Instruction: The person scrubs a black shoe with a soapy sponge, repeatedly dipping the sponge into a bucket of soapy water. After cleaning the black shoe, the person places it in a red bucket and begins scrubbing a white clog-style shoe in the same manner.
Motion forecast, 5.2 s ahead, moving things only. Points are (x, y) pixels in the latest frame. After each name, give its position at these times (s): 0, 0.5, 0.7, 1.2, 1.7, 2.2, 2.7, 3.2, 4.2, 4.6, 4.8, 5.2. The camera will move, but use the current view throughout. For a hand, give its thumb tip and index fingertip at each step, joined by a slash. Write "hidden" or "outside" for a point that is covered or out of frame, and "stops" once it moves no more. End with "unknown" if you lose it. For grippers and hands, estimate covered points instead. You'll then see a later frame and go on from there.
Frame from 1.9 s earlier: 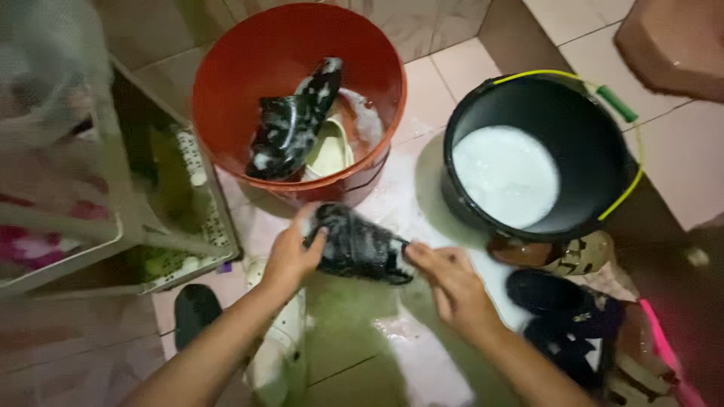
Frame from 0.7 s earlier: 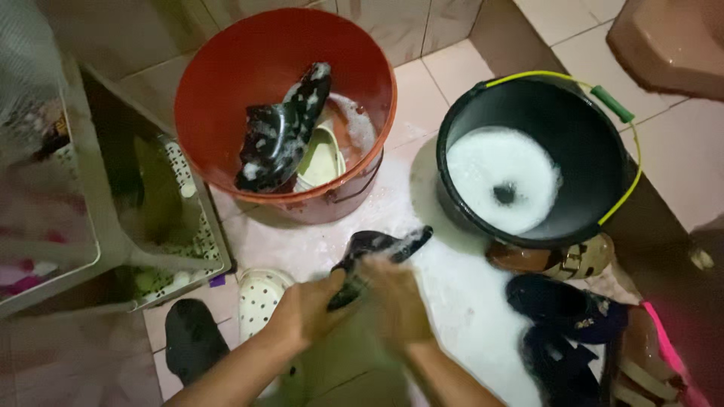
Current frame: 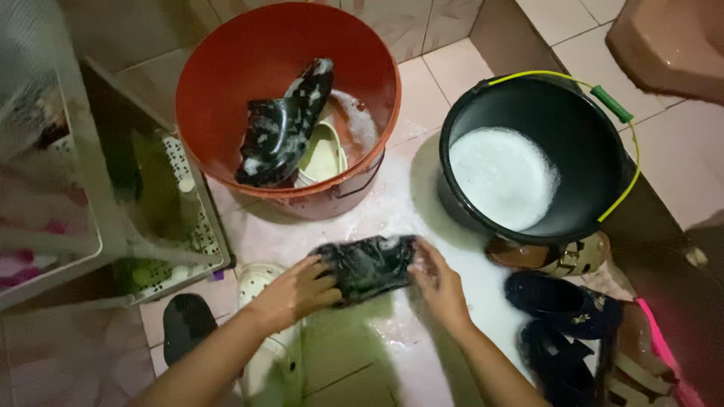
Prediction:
black slide sandal: (362, 268) (377, 255) (372, 269) (376, 271) (374, 269) (379, 273) (378, 276) (377, 275) stops
small scrub brush: (416, 258) (413, 252) (386, 281) (403, 273) hidden hidden hidden hidden hidden hidden hidden hidden
left hand: (316, 311)/(331, 292) (348, 302)/(354, 229) (353, 296)/(369, 242) (346, 293)/(375, 242) (339, 295)/(376, 246) (338, 290)/(379, 244) (335, 288)/(372, 244) (330, 290)/(374, 244) (333, 290)/(378, 245) (338, 284)/(378, 245) stops
right hand: (412, 270)/(415, 239) (411, 273)/(421, 243) (401, 290)/(387, 269) (404, 294)/(392, 267) (362, 284)/(362, 287) (395, 301)/(385, 294) (448, 323)/(413, 304) (438, 335)/(410, 310) (391, 296)/(381, 287) (401, 308)/(371, 279) (378, 298)/(353, 262) (395, 298)/(376, 284)

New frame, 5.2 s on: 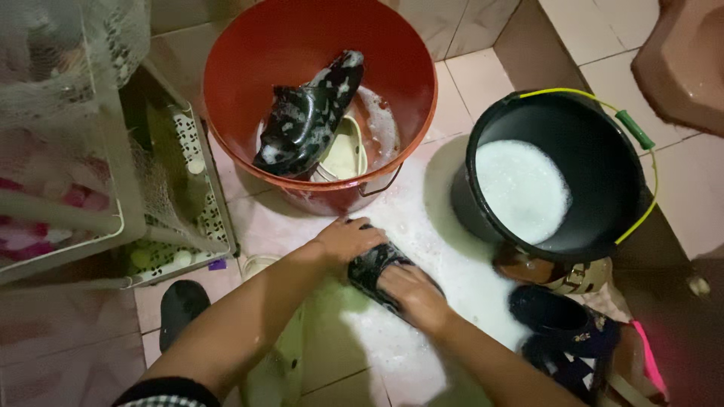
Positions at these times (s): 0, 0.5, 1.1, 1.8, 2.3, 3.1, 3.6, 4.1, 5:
black slide sandal: (380, 268) (383, 271) (384, 273) (383, 270) (382, 265) (383, 268) (398, 291) (402, 301) (382, 296)
small scrub brush: hidden hidden hidden hidden hidden (455, 292) (436, 286) (431, 275) (404, 268)
left hand: (342, 279)/(384, 242) (345, 276)/(381, 240) (352, 271)/(384, 239) (353, 263)/(383, 237) (339, 277)/(384, 237) (358, 234)/(349, 226) (362, 287)/(381, 254) (359, 307)/(382, 270) (347, 299)/(368, 265)
right hand: (398, 298)/(381, 282) (428, 325)/(400, 296) (429, 324)/(396, 296) (424, 322)/(391, 293) (407, 307)/(384, 278) (465, 281)/(455, 267) (437, 287)/(440, 263) (436, 275)/(437, 252) (418, 282)/(417, 255)

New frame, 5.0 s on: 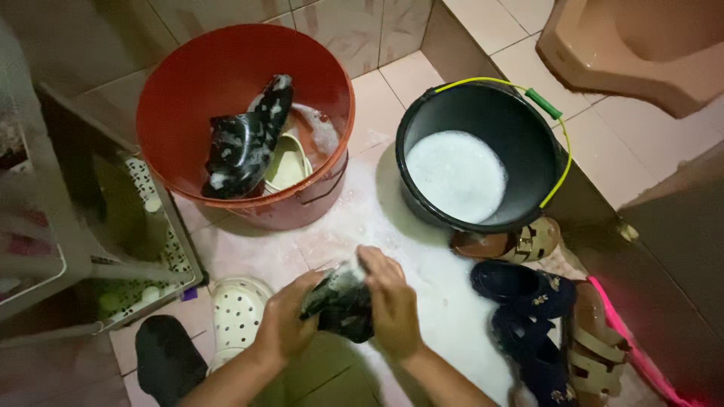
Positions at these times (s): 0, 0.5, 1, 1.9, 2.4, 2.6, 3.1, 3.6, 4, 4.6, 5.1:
black slide sandal: (343, 301) (335, 278) (349, 282) (329, 270) (324, 285) (301, 278) (295, 278) (325, 259) (324, 258) (316, 259) (348, 272)
small scrub brush: (360, 269) (411, 232) (394, 245) (355, 275) (369, 272) (316, 278) (341, 269) (340, 262) (346, 251) (376, 261) (363, 235)
left hand: (312, 311)/(322, 273) (304, 274)/(299, 235) (321, 319)/(318, 280) (336, 299)/(339, 254) (321, 314)/(321, 274) (310, 309)/(308, 265) (293, 318)/(289, 266) (335, 289)/(316, 264) (343, 285)/(319, 256) (317, 265)/(282, 209) (330, 283)/(335, 240)
right hand: (375, 279)/(370, 255) (426, 237)/(415, 223) (468, 168)/(469, 165) (368, 272)/(345, 254) (374, 273)/(363, 251) (332, 295)/(320, 276) (349, 270)/(337, 256) (359, 279)/(339, 249) (352, 264)/(338, 242) (382, 267)/(372, 249) (379, 244)/(357, 222)

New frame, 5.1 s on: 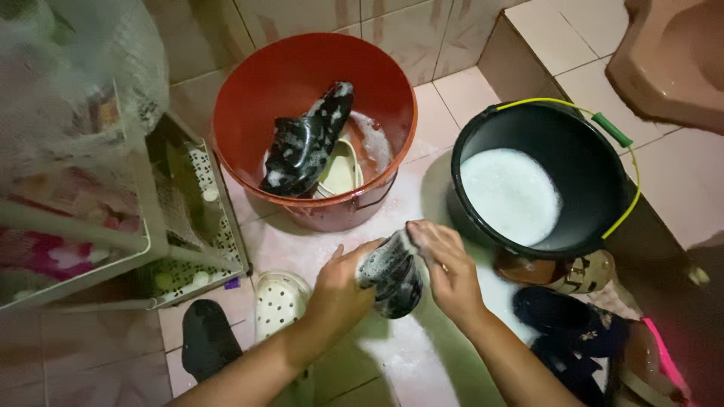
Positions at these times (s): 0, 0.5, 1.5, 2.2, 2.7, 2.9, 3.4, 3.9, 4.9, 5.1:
black slide sandal: (391, 275) (381, 289) (360, 282) (366, 283) (354, 290) (354, 283) (363, 293) (337, 285) (381, 282) (372, 285)
small scrub brush: (412, 241) (390, 248) (501, 173) (488, 206) (378, 259) (385, 260) (400, 261) (422, 262) hidden hidden
left hand: (372, 284)/(381, 242) (364, 297)/(376, 259) (332, 291)/(333, 252) (343, 286)/(337, 258) (328, 292)/(334, 257) (329, 299)/(339, 257) (326, 313)/(334, 264) (295, 276)/(286, 264) (367, 310)/(371, 256) (359, 306)/(373, 256)
right hand: (426, 251)/(408, 227) (408, 260)/(389, 237) (511, 185)/(503, 173) (481, 200)/(475, 207) (386, 266)/(378, 245) (365, 289)/(355, 271) (407, 263)/(402, 242) (428, 266)/(424, 253) (408, 306)/(383, 293) (378, 299)/(362, 294)

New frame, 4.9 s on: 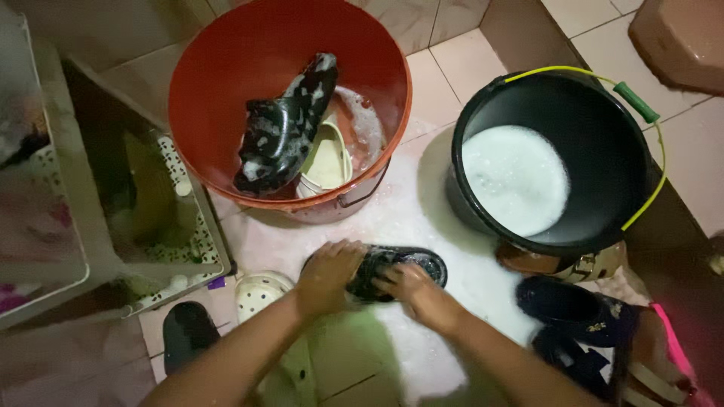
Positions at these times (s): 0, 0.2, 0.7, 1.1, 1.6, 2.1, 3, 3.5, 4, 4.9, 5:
black slide sandal: (376, 274) (366, 276) (381, 279) (378, 274) (366, 271) (433, 280) (416, 276) (404, 278) (381, 271) (374, 273) (364, 277)
small scrub brush: hidden hidden hidden (424, 286) (450, 280) (478, 276) (432, 252) (398, 241) (388, 259) (487, 269) (520, 227)
left hand: (361, 303)/(363, 247) (353, 298)/(366, 245) (348, 306)/(363, 248) (349, 308)/(359, 243) (404, 293)/(406, 250) (419, 288)/(433, 249) (401, 286)/(401, 259) (389, 296)/(396, 262) (363, 302)/(372, 270) (359, 274)/(355, 245) (370, 268)/(362, 240)
right hand: (405, 296)/(378, 283) (374, 288)/(356, 283) (439, 307)/(412, 291) (442, 310)/(412, 286) (451, 284)/(449, 272) (521, 256)/(472, 246) (421, 236)/(423, 228) (407, 248)/(402, 241) (380, 270)/(374, 253) (509, 222)/(450, 245) (561, 167)/(480, 201)

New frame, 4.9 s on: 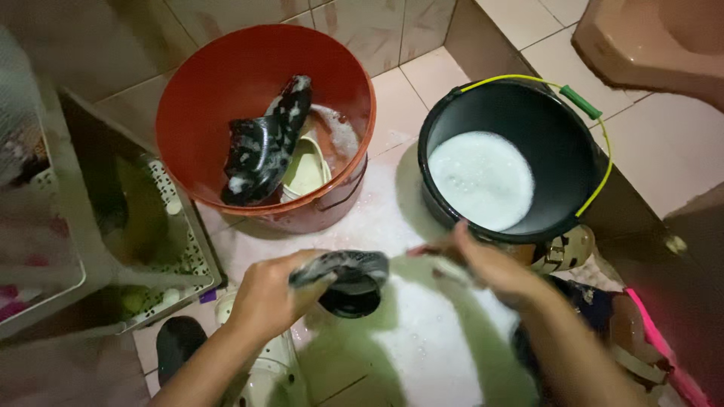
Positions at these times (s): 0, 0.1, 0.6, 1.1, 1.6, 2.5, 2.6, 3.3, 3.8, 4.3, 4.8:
black slide sandal: (345, 279) (334, 283) (341, 282) (333, 287) (333, 260) (342, 292) (345, 297) (323, 293) (326, 290) (329, 288) (324, 310)
small scrub brush: (451, 269) (478, 228) (480, 186) (341, 257) (335, 236) (339, 272) (357, 266) (362, 301) (315, 292) (339, 266) (344, 286)
left hand: (330, 280)/(327, 254) (339, 273)/(332, 249) (343, 269)/(337, 233) (342, 272)/(344, 255) (338, 255)/(341, 233) (346, 283)/(343, 269) (346, 287)/(344, 273) (335, 327)/(322, 261) (332, 296)/(339, 265) (336, 310)/(332, 272) (329, 342)/(339, 298)
right hand: (463, 224)/(419, 251) (504, 171)/(442, 208) (461, 187)/(474, 198) (323, 282)/(315, 253) (337, 247)/(343, 216) (328, 293)/(310, 253) (339, 282)/(328, 239) (354, 310)/(339, 268) (306, 308)/(309, 280) (336, 262)/(313, 250) (345, 266)/(317, 266)

